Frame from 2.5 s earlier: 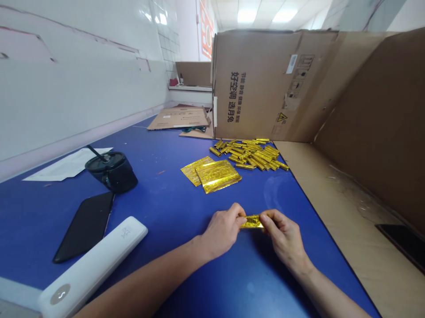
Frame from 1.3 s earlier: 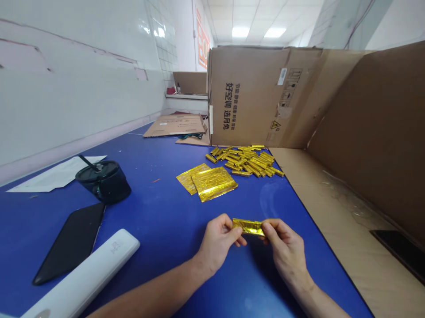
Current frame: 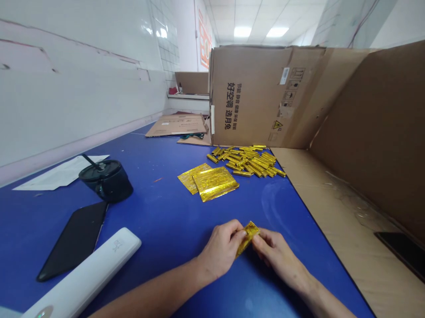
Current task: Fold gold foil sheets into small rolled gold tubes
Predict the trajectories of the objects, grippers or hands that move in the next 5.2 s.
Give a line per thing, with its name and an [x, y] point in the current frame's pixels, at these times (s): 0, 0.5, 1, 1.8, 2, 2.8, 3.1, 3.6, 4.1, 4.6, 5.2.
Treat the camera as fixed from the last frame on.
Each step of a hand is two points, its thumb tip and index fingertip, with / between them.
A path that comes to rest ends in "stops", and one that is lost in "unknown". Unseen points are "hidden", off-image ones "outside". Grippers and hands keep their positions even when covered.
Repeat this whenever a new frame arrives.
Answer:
small folded gold foil strip: [248, 237] [248, 244] [247, 255] [251, 244] [252, 240] [258, 228] [256, 231] [254, 234] [253, 238] [246, 254] [249, 240]
left hand: [244, 231]/[243, 242] [246, 236]/[244, 248] [254, 246]/[247, 252] [253, 256]/[249, 259] [251, 250]/[250, 253] [249, 231]/[243, 234] [249, 232]/[241, 236] [251, 235]/[243, 240] [246, 229]/[242, 241] [244, 241]/[243, 253] [249, 232]/[243, 237]
right hand: [252, 235]/[258, 250] [253, 233]/[257, 253] [253, 236]/[265, 253] [262, 230]/[268, 249] [265, 228]/[272, 247] [273, 221]/[274, 241] [273, 224]/[274, 244] [269, 226]/[273, 247] [265, 227]/[270, 248] [247, 247]/[252, 265] [252, 236]/[250, 253]

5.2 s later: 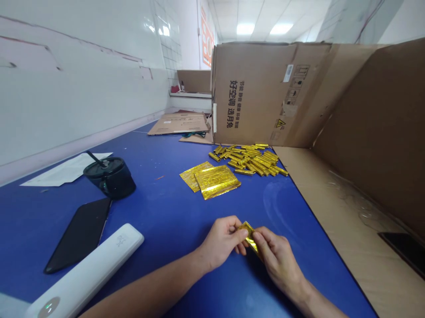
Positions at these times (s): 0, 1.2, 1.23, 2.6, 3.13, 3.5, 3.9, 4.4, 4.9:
small folded gold foil strip: [250, 238] [243, 220] [244, 221] [244, 213] [245, 215] [246, 216] [245, 218] [247, 222] [249, 218]
left hand: [251, 230]/[245, 234] [233, 215]/[239, 215] [233, 216]/[239, 216] [242, 203]/[241, 202] [241, 225]/[248, 215] [243, 224]/[251, 218] [242, 212]/[240, 209] [238, 224]/[237, 224] [249, 245]/[255, 225]
right hand: [253, 234]/[252, 250] [259, 228]/[250, 220] [258, 228]/[250, 221] [237, 249]/[238, 225] [236, 256]/[237, 228] [236, 257]/[238, 228] [250, 239]/[242, 234] [250, 237]/[247, 218] [248, 245]/[244, 220]

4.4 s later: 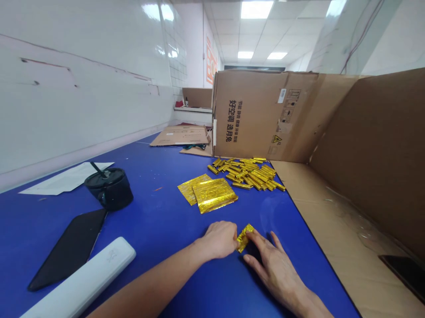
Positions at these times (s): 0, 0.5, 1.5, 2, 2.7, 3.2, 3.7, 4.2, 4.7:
left hand: [235, 241]/[234, 241] [245, 265]/[252, 243] [247, 293]/[251, 249] [242, 281]/[247, 249] [230, 230]/[238, 229] [226, 228]/[234, 223] [225, 231]/[231, 225] [233, 254]/[237, 244] [235, 276]/[235, 239]
right hand: [247, 256]/[243, 235] [244, 265]/[241, 237] [239, 253]/[238, 235] [252, 247]/[243, 232] [247, 238]/[243, 237] [246, 231]/[247, 243] [247, 236]/[242, 240] [247, 240]/[242, 240] [243, 272]/[237, 245]

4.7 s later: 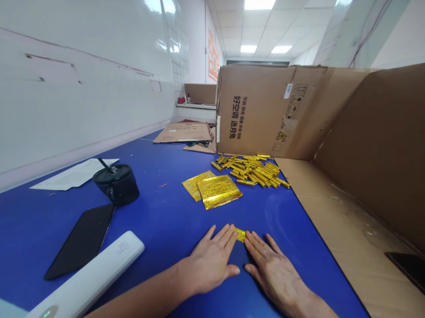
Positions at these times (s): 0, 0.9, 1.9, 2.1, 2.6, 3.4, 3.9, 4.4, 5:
left hand: [240, 270]/[240, 235] [246, 269]/[238, 229] [239, 260]/[240, 230] [233, 232]/[238, 223] [235, 229]/[237, 224] [238, 237]/[240, 238] [238, 235]/[239, 236] [234, 226]/[236, 231] [234, 226]/[231, 229]
right hand: [247, 266]/[242, 241] [245, 261]/[244, 231] [250, 254]/[246, 231] [254, 244]/[246, 231] [257, 230]/[251, 233] [261, 231]/[258, 233] [259, 239]/[255, 244] [259, 235]/[256, 239] [256, 232]/[259, 241]

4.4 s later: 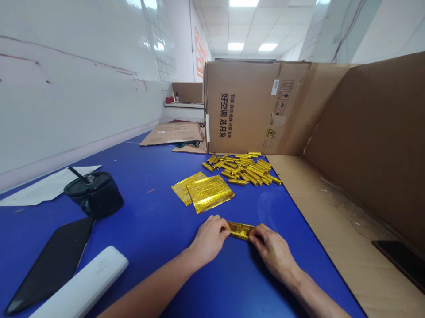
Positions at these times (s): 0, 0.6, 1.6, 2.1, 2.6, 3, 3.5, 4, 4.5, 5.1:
small folded gold foil strip: [240, 231] [238, 230] [237, 232] [237, 237] [237, 239] [238, 241] [241, 245] [244, 247] [247, 249] [247, 250]
left hand: [228, 229]/[229, 234] [227, 229]/[224, 232] [225, 229]/[224, 227] [229, 237]/[228, 239] [231, 248]/[231, 230] [238, 242]/[230, 230] [235, 245]/[238, 223] [236, 246]/[234, 241] [236, 243]/[240, 240] [241, 243]/[244, 243]
right hand: [254, 235]/[251, 241] [250, 233]/[253, 242] [240, 253]/[242, 254] [232, 270]/[237, 261] [220, 298]/[226, 263] outside/[230, 271] outside/[224, 277] [256, 228]/[253, 235] [252, 238]/[256, 246] [250, 241]/[252, 248]

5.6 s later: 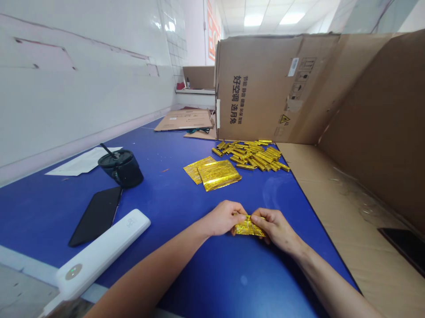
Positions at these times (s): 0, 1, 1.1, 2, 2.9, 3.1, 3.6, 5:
small folded gold foil strip: [248, 226] [245, 221] [245, 219] [248, 219] [247, 217] stops
left hand: [246, 218]/[247, 221] [237, 211]/[238, 212] [238, 211]/[238, 208] [240, 226]/[239, 225] [239, 219]/[238, 221] [241, 223]/[239, 221] [237, 224]/[239, 220] [238, 214]/[237, 207]
right hand: [251, 216]/[253, 226] [254, 214]/[252, 214] [254, 214]/[254, 215] [257, 229]/[256, 230] [255, 227]/[254, 227] [256, 219]/[254, 227] [257, 217]/[254, 222] [257, 219]/[256, 222]

